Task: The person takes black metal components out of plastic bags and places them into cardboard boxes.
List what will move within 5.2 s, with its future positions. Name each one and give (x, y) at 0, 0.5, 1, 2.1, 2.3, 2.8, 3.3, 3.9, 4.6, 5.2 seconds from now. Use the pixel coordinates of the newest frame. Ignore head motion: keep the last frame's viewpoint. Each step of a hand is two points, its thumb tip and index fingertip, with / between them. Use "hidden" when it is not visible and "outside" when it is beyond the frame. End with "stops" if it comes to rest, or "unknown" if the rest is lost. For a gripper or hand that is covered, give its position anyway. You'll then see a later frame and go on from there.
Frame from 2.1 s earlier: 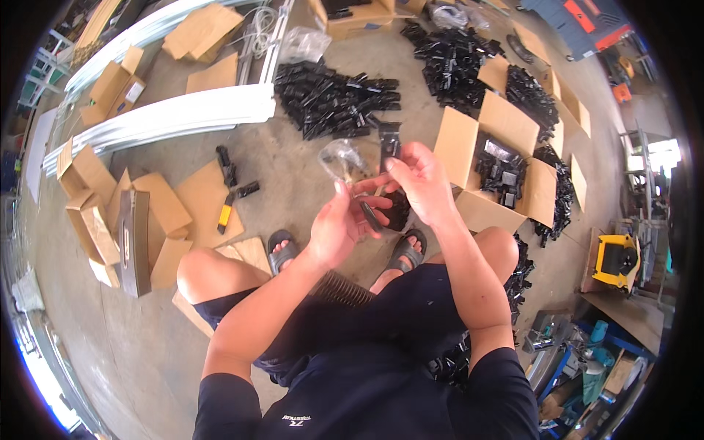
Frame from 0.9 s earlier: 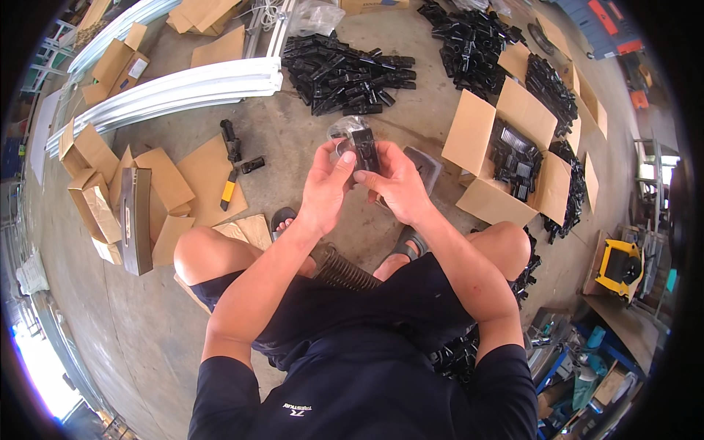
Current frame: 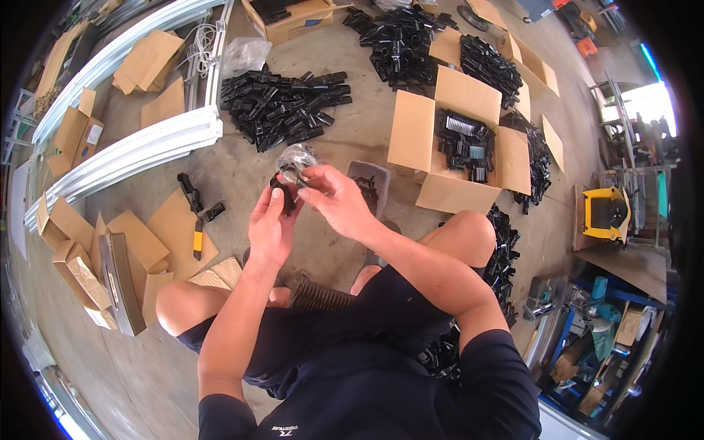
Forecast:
black metal pipe clamp: (287, 191) (292, 193) (285, 182) (278, 170) (278, 168) (300, 170) (307, 176) (304, 166) (306, 182) (303, 178)
left hand: (276, 189)/(281, 178) (286, 191)/(292, 184) (288, 190)/(297, 185) (269, 167)/(272, 154) (271, 170)/(275, 157) (301, 196)/(300, 176) (310, 201)/(308, 179) (307, 185)/(310, 174) (303, 196)/(293, 171) (302, 197)/(281, 149)
right hand: (302, 192)/(305, 176) (299, 209)/(300, 183) (298, 207)/(297, 177) (269, 168)/(277, 153) (273, 171)/(277, 154) (300, 184)/(298, 165) (302, 188)/(300, 163) (348, 146)/(347, 152) (352, 196)/(355, 192) (345, 148)/(342, 149)

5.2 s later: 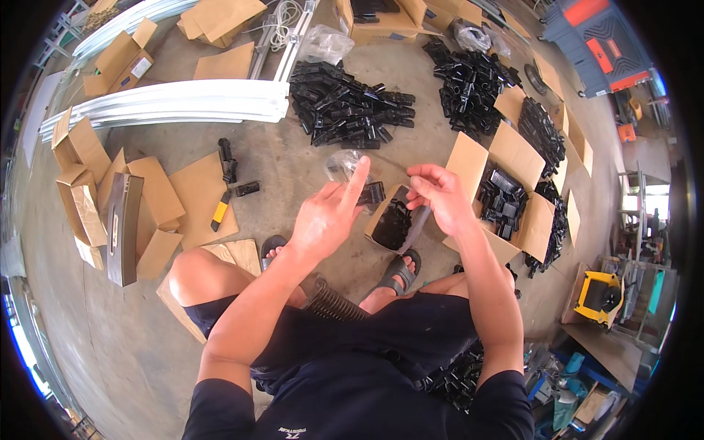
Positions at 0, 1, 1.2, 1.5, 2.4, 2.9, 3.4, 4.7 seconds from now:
black metal pipe clamp: (371, 194) hidden hidden hidden (344, 163) (335, 151) (383, 178) (372, 191)
left hand: (360, 210)/(362, 159) (348, 205)/(350, 156) (348, 207)/(349, 158) (352, 208)/(352, 157) (323, 169)/(323, 170) (312, 172)/(319, 171) (365, 216)/(357, 198) (357, 195)/(355, 195)
right hand: (413, 176)/(407, 175) (363, 208)/(352, 196) (360, 203)/(353, 195) (360, 201)/(356, 191) (390, 189)/(393, 191) (356, 190)/(357, 188) (359, 177)/(359, 175) (383, 202)/(382, 193)

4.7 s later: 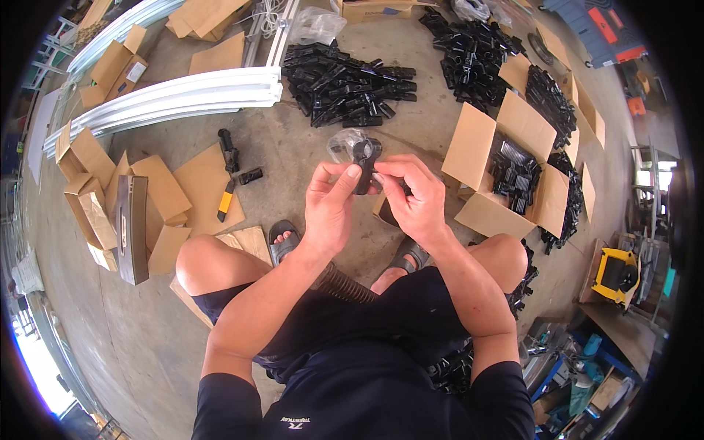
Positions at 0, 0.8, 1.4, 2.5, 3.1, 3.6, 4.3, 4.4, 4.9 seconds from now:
black metal pipe clamp: (364, 164) (368, 166) (376, 171) (304, 159) (255, 147) stops
black metal pipe clamp: hidden hidden hidden hidden hidden hidden (396, 177) (384, 175) (364, 179)
left hand: (353, 171)/(351, 171) (359, 171)/(355, 171) (363, 174)/(360, 176) (296, 155)/(301, 159) (326, 161)/(327, 159) (346, 169)/(350, 168) (396, 201)/(393, 161) (385, 198)/(382, 166) (367, 190)/(365, 175)
right hand: (382, 176)/(380, 167) (378, 171)/(389, 174) (375, 173)/(391, 176) (367, 190)/(384, 190) (494, 181)/(506, 179) (498, 191)/(499, 190) (416, 171)/(396, 164) (402, 171)/(384, 163) (375, 172)/(372, 168)

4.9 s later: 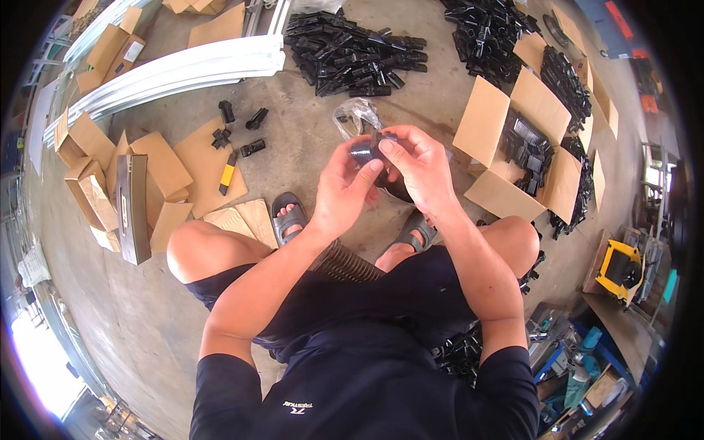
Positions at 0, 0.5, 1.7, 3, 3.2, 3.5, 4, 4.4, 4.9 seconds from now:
black metal pipe clamp: (372, 150) (380, 154) (383, 143) (391, 154) (393, 155) (395, 154) (398, 154) (384, 138) (378, 150)
left hand: (375, 162)/(373, 145) (380, 159)/(390, 159) (385, 168)/(384, 143) (382, 178)/(387, 153) (385, 181)/(389, 156) (388, 183)/(390, 156) (391, 181)/(391, 155) (381, 166)/(377, 143) (370, 166)/(363, 117)
right hand: (384, 142)/(381, 139) (384, 139)/(381, 128) (390, 162)/(389, 130) (383, 172)/(389, 139) (385, 172)/(391, 139) (387, 170)/(394, 136) (390, 165)/(396, 137) (425, 115)/(423, 122) (400, 179)/(404, 178)

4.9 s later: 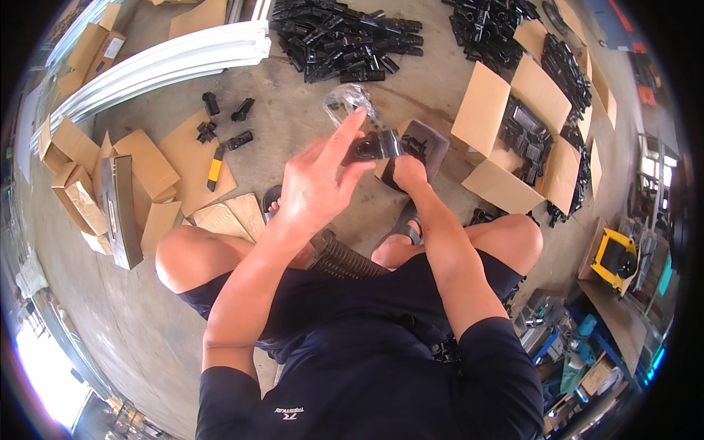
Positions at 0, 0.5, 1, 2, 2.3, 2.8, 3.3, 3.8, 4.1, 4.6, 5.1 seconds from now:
black metal pipe clamp: (376, 146) (370, 143) (366, 156) (310, 103) (325, 106) (332, 113) (353, 125) (361, 126) (366, 125) (362, 123) (380, 135)
small black bolt: hidden (405, 112) (364, 154) hidden hidden hidden hidden hidden hidden hidden hidden
small metal nut: hidden hidden hidden hidden hidden hidden (397, 128) (374, 134) (380, 131) (376, 128) hidden
left hand: (367, 163)/(359, 110) (354, 165)/(357, 100) (353, 168)/(354, 105) (307, 124)/(301, 115) (313, 121)/(314, 117) (317, 125)/(321, 123) (338, 133)/(339, 132) (348, 139)/(348, 131) (355, 136)/(353, 128) (350, 131)/(350, 128) (366, 143)/(364, 137)
right hand: (396, 167)/(399, 165) (412, 121)/(411, 112) (370, 159)/(365, 151) (365, 122)/(368, 123) (358, 124)/(363, 122) (366, 109)/(364, 106) (403, 136)/(399, 116) (384, 140)/(379, 127) (388, 137)/(385, 125) (382, 134)/(381, 121) (391, 130)/(403, 132)

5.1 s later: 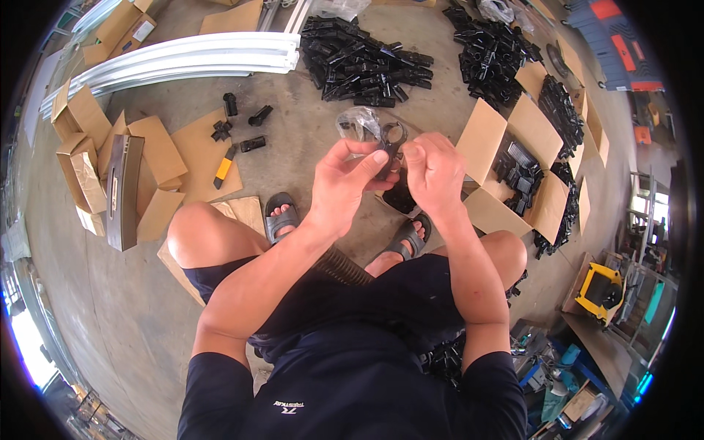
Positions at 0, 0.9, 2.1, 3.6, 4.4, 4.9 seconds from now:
black metal pipe clamp: (389, 148) (393, 142) (258, 126) (246, 126) (247, 131) (370, 114)
black metal clamp half: hidden hidden hidden (497, 191) (516, 201) hidden
left hand: (378, 153)/(376, 149) (384, 149)/(382, 144) (255, 118)/(254, 124) (286, 145)/(274, 146) (246, 138)/(242, 143) (342, 113)/(345, 115)
right hand: (400, 146)/(409, 148) (404, 147)/(414, 152) (391, 168)/(406, 170) (504, 185)/(511, 183) (517, 210)/(516, 210) (493, 183)/(500, 156)

